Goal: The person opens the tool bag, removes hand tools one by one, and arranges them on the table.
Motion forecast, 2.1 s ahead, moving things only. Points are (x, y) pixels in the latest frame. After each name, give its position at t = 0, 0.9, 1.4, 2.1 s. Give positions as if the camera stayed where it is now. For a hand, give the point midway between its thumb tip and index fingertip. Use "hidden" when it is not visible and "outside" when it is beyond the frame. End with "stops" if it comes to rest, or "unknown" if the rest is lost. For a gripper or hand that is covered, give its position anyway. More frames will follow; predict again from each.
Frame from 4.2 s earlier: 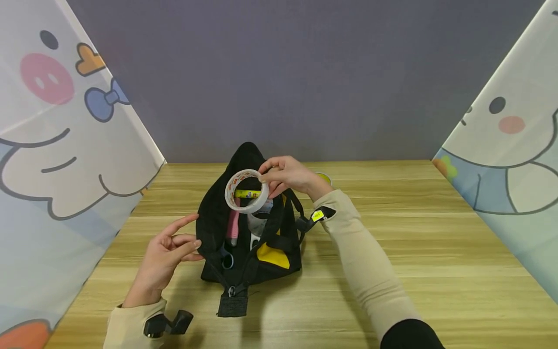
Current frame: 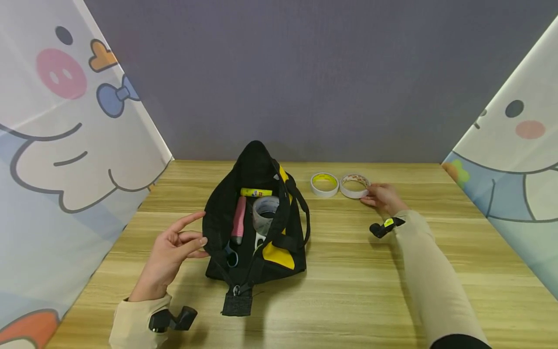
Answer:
right hand: (372, 188) (371, 188) (363, 175) (302, 160)

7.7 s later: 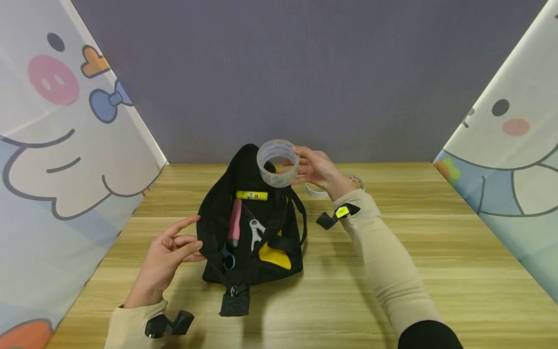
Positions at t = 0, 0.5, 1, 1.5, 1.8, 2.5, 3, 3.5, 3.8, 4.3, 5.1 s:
wide clear tape roll: (278, 163) (307, 155) (336, 152) (363, 156) (378, 161) (384, 179) stops
right hand: (289, 148) (322, 144) (352, 145) (380, 150) (394, 156) (406, 177) (398, 178) (399, 184) (399, 184) (393, 172) (334, 156)

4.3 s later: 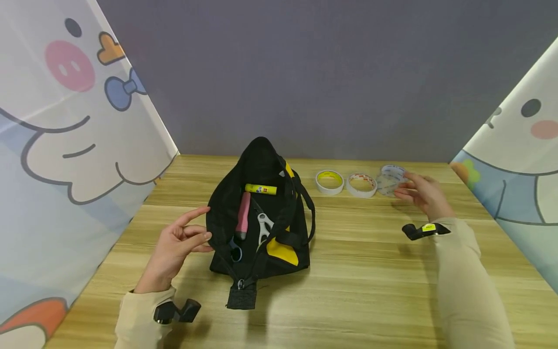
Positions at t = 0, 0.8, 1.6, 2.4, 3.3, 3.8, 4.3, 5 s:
right hand: (407, 172) (347, 153) (268, 144) (240, 166) (251, 203) (255, 216) (256, 215) (250, 217)

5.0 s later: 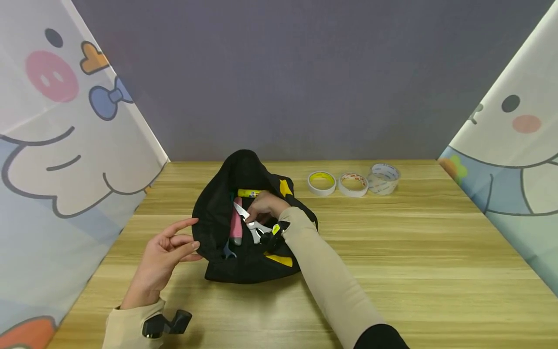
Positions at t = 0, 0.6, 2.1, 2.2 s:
white-handled scissors: (252, 224) (251, 212) (253, 181) (255, 178)
right hand: (243, 221) (242, 204) (245, 164) (246, 162)

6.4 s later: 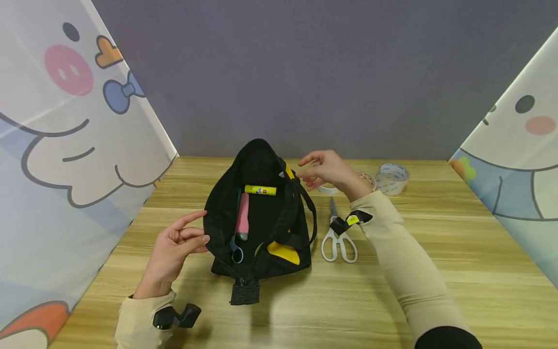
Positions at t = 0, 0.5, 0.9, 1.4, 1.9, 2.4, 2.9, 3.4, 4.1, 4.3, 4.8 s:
pink utility knife: (242, 216) (242, 216) (242, 216) (242, 216) (242, 216) (245, 216) (251, 213) (255, 207) (253, 193) (253, 191) (258, 197)
right hand: (297, 170) (249, 165) (232, 179) (243, 200) (242, 216) (238, 217) (243, 217) (244, 214) (240, 192) (241, 190) (247, 197)

